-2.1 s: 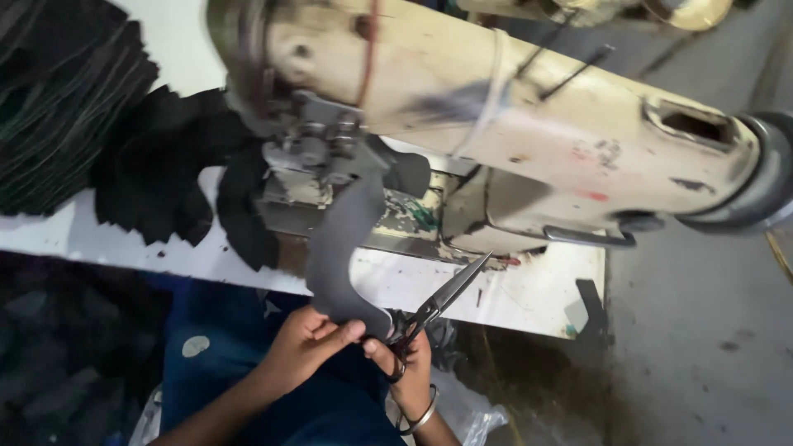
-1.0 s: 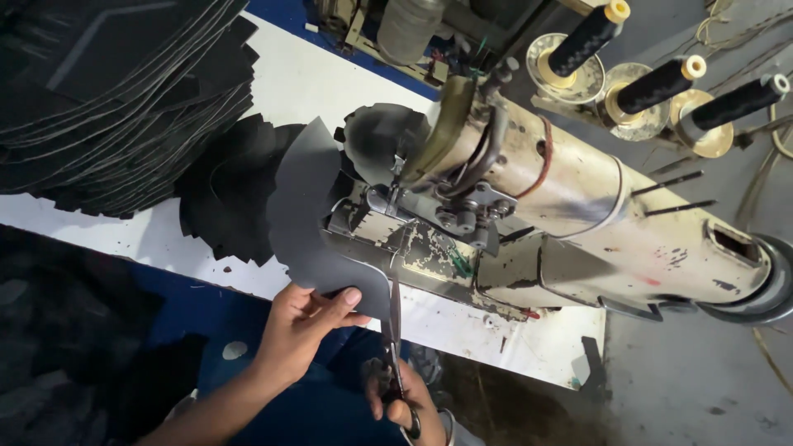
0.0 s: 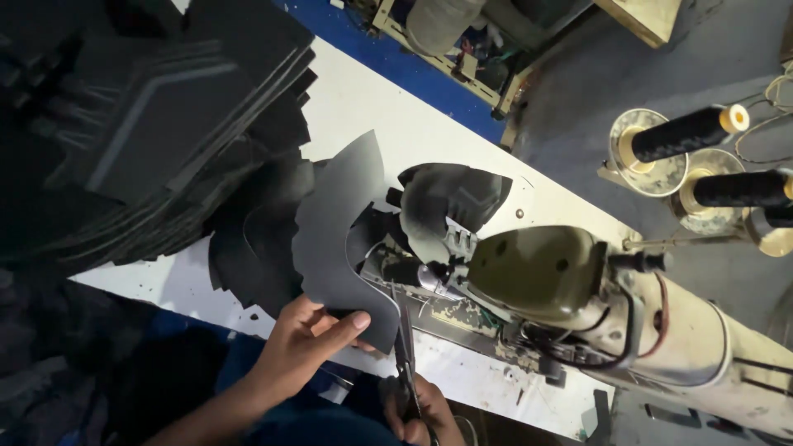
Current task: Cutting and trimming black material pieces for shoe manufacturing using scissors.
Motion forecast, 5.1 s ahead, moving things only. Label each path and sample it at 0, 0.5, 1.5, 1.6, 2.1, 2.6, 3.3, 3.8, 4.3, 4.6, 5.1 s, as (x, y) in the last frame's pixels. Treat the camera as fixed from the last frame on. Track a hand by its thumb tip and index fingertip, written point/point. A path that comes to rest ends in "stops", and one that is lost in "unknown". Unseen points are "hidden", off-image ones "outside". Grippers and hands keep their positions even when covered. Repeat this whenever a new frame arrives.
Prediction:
metal scissors: (406, 369) (397, 378) (377, 395) (373, 397) (371, 415) (373, 408) (373, 422) (387, 390) (420, 379) (413, 379) (427, 373)
curved black scalloped piece: (325, 238) (323, 246) (326, 265) (326, 270) (332, 289) (325, 301) (340, 306) (294, 243) (255, 215) (255, 215) hidden
curved black scalloped piece: hidden hidden hidden hidden hidden hidden (304, 316) (304, 316) (359, 251) (327, 247) (278, 186)
left hand: (359, 318)/(369, 302) (348, 331)/(359, 313) (317, 350)/(325, 338) (314, 352)/(328, 335) (310, 374)/(322, 360) (297, 371)/(312, 346) (318, 376)/(327, 354) (283, 306)/(290, 285) (358, 278)/(344, 245) (361, 277)/(348, 238) (282, 215)/(249, 168)
right hand: (417, 430)/(381, 393) outside/(378, 422) outside/(365, 445) outside outside outside outside outside/(372, 430) (401, 418)/(408, 425) (395, 419)/(398, 424) (408, 406)/(408, 413)

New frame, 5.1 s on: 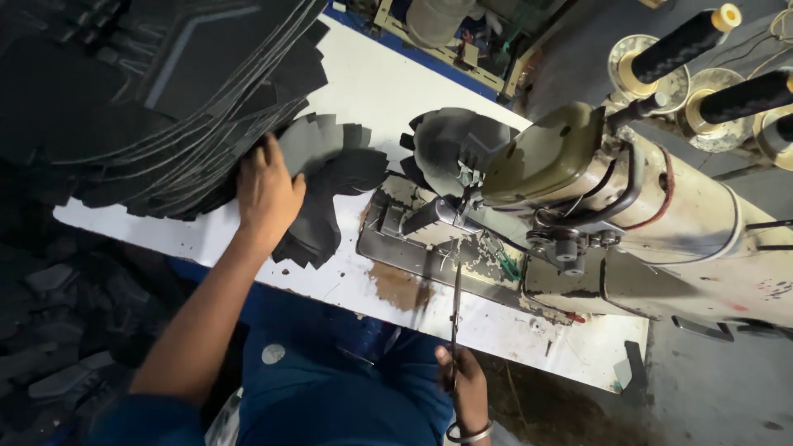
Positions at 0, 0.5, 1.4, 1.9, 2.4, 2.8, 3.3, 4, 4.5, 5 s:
metal scissors: (455, 322) (464, 274) (461, 267) stops
curved black scalloped piece: hidden hidden hidden (346, 179) (346, 178) (374, 224) (383, 221) hidden hidden hidden
bunch of curved black pieces: (325, 204) (325, 204) (325, 204) (325, 204) (325, 204) (325, 204) (325, 204) (345, 193) (365, 243) (360, 228)
left hand: (303, 176)/(269, 132) (308, 181)/(255, 142) (306, 175)/(270, 130) (304, 168)/(270, 134) (305, 164)/(268, 134) (311, 168)/(265, 136) (326, 186)/(277, 135) (301, 165)/(272, 135) (323, 183)/(277, 144) (329, 226)/(309, 189)
right hand: (440, 350)/(441, 359) (454, 299)/(470, 304) (353, 210)/(356, 200) (360, 188)/(345, 194) (353, 193)/(355, 192) (367, 257)/(377, 247) (354, 253)/(386, 237) (326, 189)/(331, 181) (355, 291)/(363, 283) (354, 262)/(359, 243)

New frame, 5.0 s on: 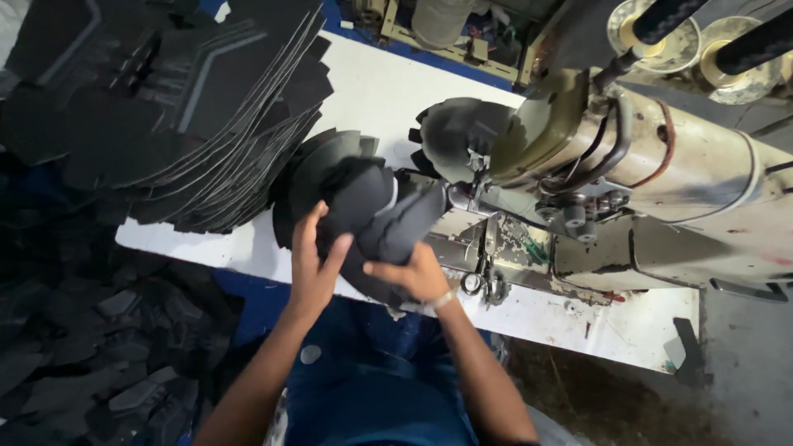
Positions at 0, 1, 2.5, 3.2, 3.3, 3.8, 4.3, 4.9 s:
metal scissors: (482, 265) (482, 265) (482, 278) (436, 321) (436, 319) (435, 308) (433, 310) (443, 314)
curved black scalloped piece: hidden (409, 231) (384, 220) stops
bunch of curved black pieces: (369, 233) (372, 238) (362, 216) stops
curved black white-edged piece: hidden (322, 224) (374, 328) (406, 339) (404, 339) (412, 334) (410, 334) (413, 347)
left hand: (342, 235)/(320, 204) (314, 204)/(307, 193) (371, 277)/(370, 273) (397, 287)/(402, 277) (396, 288)/(400, 272) (392, 283)/(396, 268) (394, 281)/(396, 274) (401, 288)/(405, 277)
right hand: (370, 267)/(373, 249) (411, 270)/(418, 258) (481, 296)/(476, 303) (413, 372)/(407, 355) (410, 369)/(408, 348) (413, 369)/(413, 377) (415, 368)/(417, 370) (411, 372)/(413, 338)

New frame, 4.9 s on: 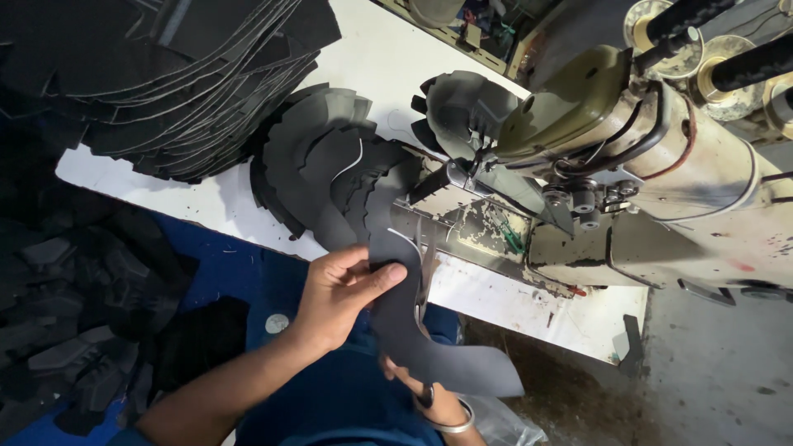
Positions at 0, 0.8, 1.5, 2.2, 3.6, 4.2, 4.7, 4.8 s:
metal scissors: (423, 304) (419, 312) (415, 318) (417, 323) (448, 304) (396, 248) (379, 124) (388, 131)
curved black white-edged piece: (401, 334) (391, 338) (356, 327) (341, 334) (294, 208) (322, 192) hidden hidden
curved black white-edged piece: (317, 183) (317, 183) (317, 183) (317, 183) (317, 183) (329, 170) (339, 160) (345, 166)
left hand: (396, 273)/(400, 262) (393, 275)/(375, 285) (380, 263)/(393, 254) (382, 275)/(397, 257) (341, 149)/(335, 124) (335, 174)/(323, 135) (335, 172)/(323, 140) (333, 167)/(319, 139)
right hand: (387, 359)/(391, 325) (408, 341)/(398, 314) (393, 361)/(390, 336) (398, 366)/(395, 346) (433, 337)/(432, 354) (382, 279)/(389, 283) (350, 159)/(369, 160) (361, 168)/(380, 169)

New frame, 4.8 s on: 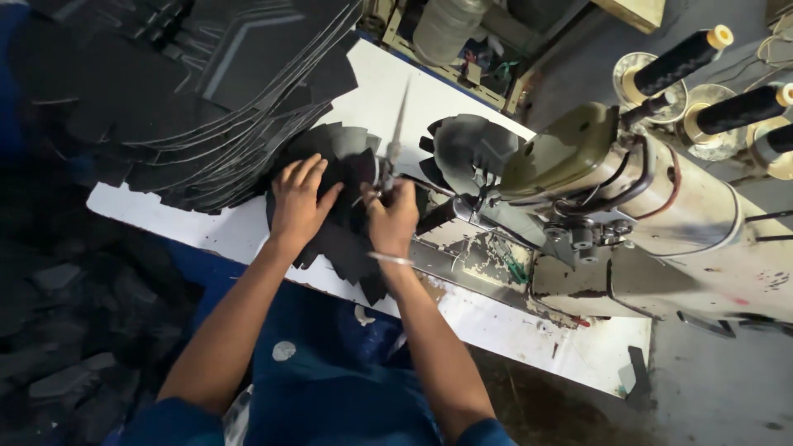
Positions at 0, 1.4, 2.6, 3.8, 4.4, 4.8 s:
metal scissors: (392, 155) (405, 306) (415, 360) (436, 306) (432, 312) (426, 319)
curved black white-edged piece: (353, 188) (389, 304) (413, 315) (421, 337) (413, 336) (402, 342)
left hand: (338, 188)/(325, 162) (381, 290)/(362, 294) (395, 297)/(396, 286) (398, 294)/(408, 285) (395, 288)/(391, 299) (385, 272)/(391, 279)
right hand: (365, 190)/(384, 190) (387, 375)/(392, 366) (399, 369)/(399, 383) (401, 373)/(402, 363) (408, 377)/(406, 353) (407, 373)/(406, 364)

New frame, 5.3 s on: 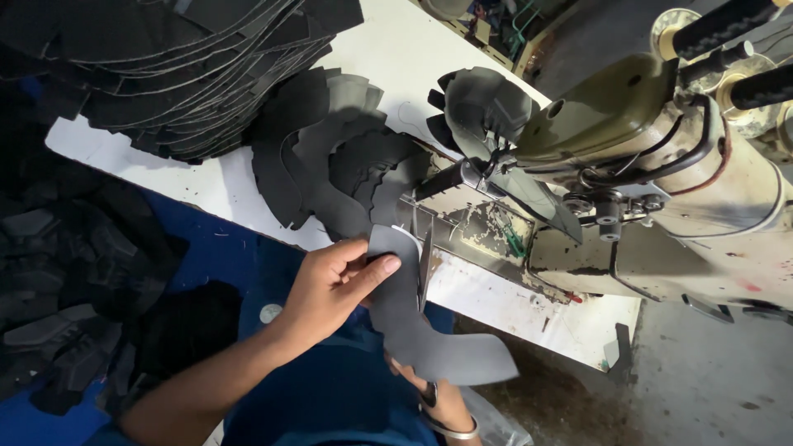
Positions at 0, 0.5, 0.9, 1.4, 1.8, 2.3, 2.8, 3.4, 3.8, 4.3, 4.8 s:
metal scissors: (423, 300) (419, 312) (420, 312) (421, 316) (421, 318) (417, 320) (422, 316) (441, 313) (432, 317) (425, 314) (424, 316)
curved black white-edged piece: (404, 325) (387, 330) (382, 335) (386, 339) (370, 337) (344, 335) (332, 318) (296, 151) (296, 151) (296, 151) hidden
curved black scalloped piece: hidden hidden hidden hidden hidden hidden hidden (384, 158) (364, 180) (346, 175) (319, 193)
left hand: (391, 266)/(376, 279) (389, 256)/(400, 257) (395, 265)/(399, 271) (397, 270)/(402, 271) (394, 268)/(378, 281) (390, 263)/(392, 269) (390, 248)/(376, 256) (384, 178)/(370, 136) (385, 188)/(374, 149) (369, 165)/(364, 147) (340, 114)/(319, 64)
right hand: (394, 353)/(396, 321) (392, 346)/(390, 317) (403, 328)/(389, 314) (397, 354)/(396, 316) (398, 353)/(397, 325) (398, 361)/(400, 356) (402, 356)/(405, 350) (422, 345)/(423, 353) (415, 348)/(418, 358) stops

